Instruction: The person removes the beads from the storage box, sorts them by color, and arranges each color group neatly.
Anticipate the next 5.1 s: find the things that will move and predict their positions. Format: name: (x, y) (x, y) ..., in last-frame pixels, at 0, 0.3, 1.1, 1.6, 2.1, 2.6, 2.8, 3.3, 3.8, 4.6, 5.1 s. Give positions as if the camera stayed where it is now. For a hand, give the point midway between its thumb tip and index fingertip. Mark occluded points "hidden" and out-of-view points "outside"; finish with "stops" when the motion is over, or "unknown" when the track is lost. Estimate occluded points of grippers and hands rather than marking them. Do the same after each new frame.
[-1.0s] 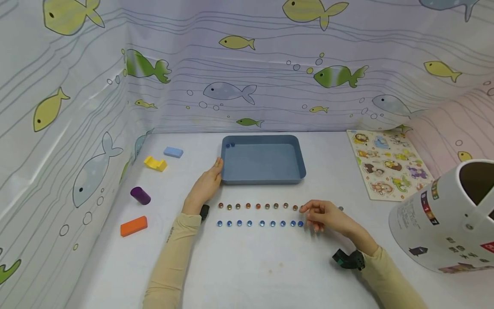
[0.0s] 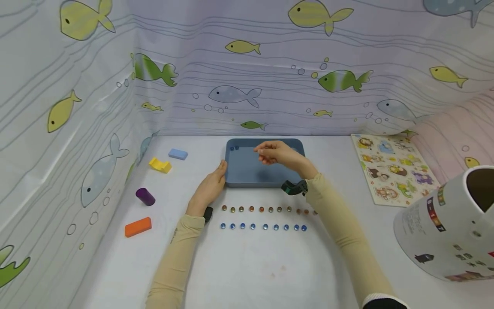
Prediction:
blue glass bead: (236, 149) (236, 149) (236, 149) (235, 149) (234, 149) (265, 150) (280, 160) (313, 200) (323, 217) (314, 227) (315, 227)
right hand: (252, 151) (238, 146) (232, 148) (225, 158) (230, 149) (259, 147) (275, 158) (307, 200) (317, 219) (311, 229) (315, 227)

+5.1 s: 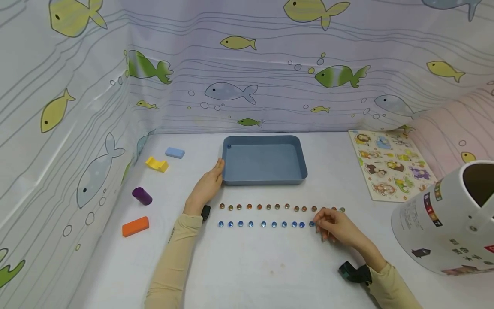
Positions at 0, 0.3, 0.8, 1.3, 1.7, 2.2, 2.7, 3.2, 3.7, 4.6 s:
blue glass bead: (228, 147) (228, 147) (228, 147) (228, 147) (228, 147) (228, 147) (232, 147) (235, 147) (238, 147) (328, 195)
right hand: (312, 224) (310, 211) (286, 171) (250, 144) (236, 142) (228, 141) (223, 147) (222, 155) (232, 143) (322, 193)

